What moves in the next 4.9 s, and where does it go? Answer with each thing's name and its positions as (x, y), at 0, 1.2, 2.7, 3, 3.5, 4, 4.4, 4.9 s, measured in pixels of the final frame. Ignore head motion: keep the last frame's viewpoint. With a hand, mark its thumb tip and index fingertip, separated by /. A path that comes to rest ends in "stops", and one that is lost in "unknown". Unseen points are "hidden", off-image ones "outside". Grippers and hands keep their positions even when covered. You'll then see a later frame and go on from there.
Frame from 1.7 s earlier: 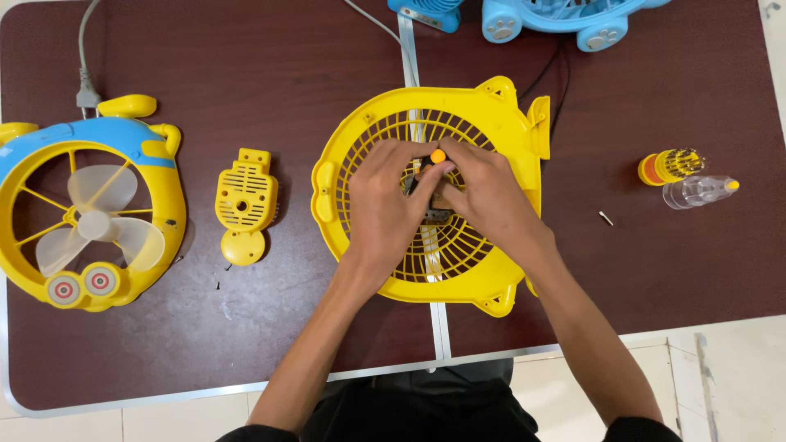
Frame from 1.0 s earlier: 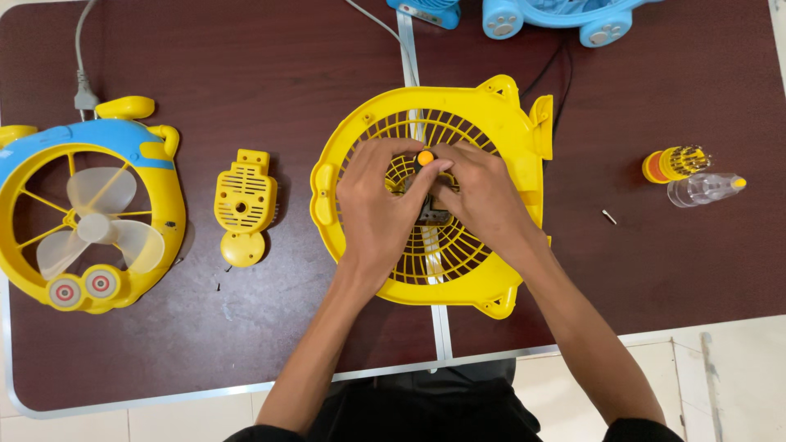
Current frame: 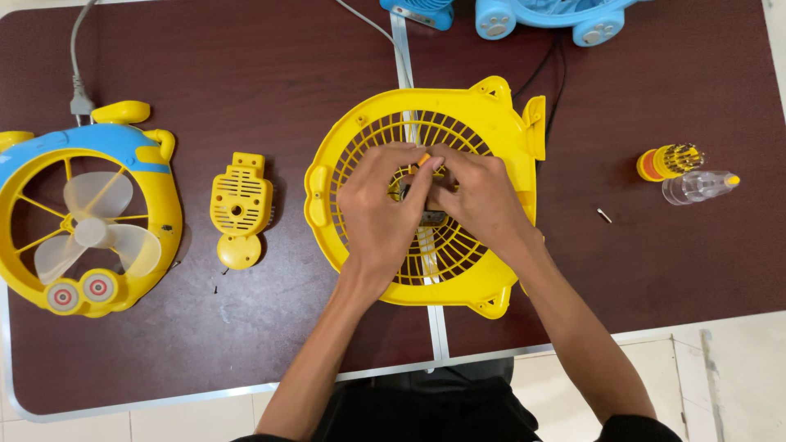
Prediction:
black and orange screwdriver: (422, 162) (431, 168) (423, 157) (435, 166) (431, 157) (434, 172) (429, 178) (435, 171)
left hand: (433, 163)/(418, 152) (431, 175)/(438, 150) (431, 156)/(419, 151) (435, 170)/(442, 149) (428, 161)/(416, 142) (413, 225)/(416, 174) (419, 217)/(422, 167) (407, 211)/(418, 152)
right hand: (423, 191)/(421, 156) (430, 189)/(440, 171) (424, 180)/(426, 149) (429, 184)/(435, 162) (425, 183)/(435, 153) (445, 190)/(440, 168) (431, 227)/(427, 161) (433, 214)/(439, 175)

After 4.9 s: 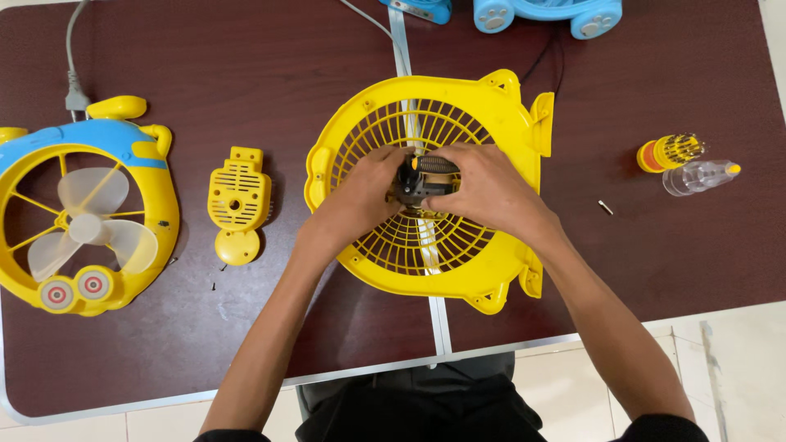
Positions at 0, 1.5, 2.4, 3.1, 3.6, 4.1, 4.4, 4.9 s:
black and orange screwdriver: (431, 163) (444, 156) (440, 170) (438, 174) (433, 189) stops
left hand: (403, 204)/(414, 145) (399, 200)/(402, 171) (411, 170)/(402, 161) (413, 175)/(400, 171) (413, 189)/(413, 175) (404, 203)/(417, 157) (407, 210)/(410, 161) (408, 215)/(413, 161)
right hand: (429, 207)/(435, 168) (429, 194)/(439, 173) (432, 207)/(430, 162) (434, 209)/(433, 164) (435, 217)/(430, 151) (442, 217)/(441, 158) stops

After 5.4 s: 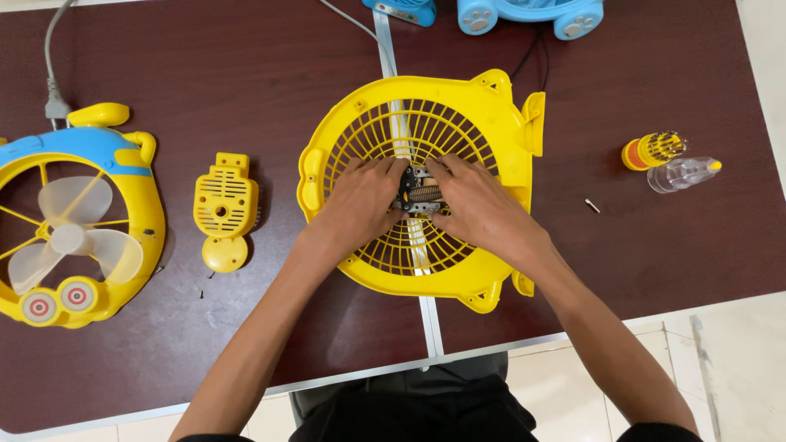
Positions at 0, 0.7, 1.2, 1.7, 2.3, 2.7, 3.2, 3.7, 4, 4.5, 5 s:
black and orange screwdriver: (424, 194) (432, 159) (424, 178) (434, 159) (266, 210) (275, 192) (448, 185) (463, 206) (458, 200) (457, 196) (447, 199)
yellow vented motor cover: (225, 205) (225, 205) (225, 205) (225, 205) (229, 196) (213, 189) (374, 173) (429, 185) stops
left hand: (400, 216)/(401, 173) (408, 223)/(405, 157) (401, 217)/(407, 160) (382, 194)/(379, 146) (267, 215)/(187, 183) (250, 209)/(171, 172) (371, 220)/(356, 126) (411, 220)/(426, 143) (408, 218)/(428, 141) (409, 218)/(428, 146) (419, 223)/(429, 148)
right hand: (439, 222)/(434, 163) (450, 193)/(434, 140) (438, 222)/(432, 167) (424, 192)/(433, 145) (263, 231)/(258, 203) (272, 213)/(263, 185) (428, 217)/(415, 118) (467, 220)/(455, 150) (459, 215)/(455, 144) (453, 214)/(454, 150) (444, 222)/(441, 147)

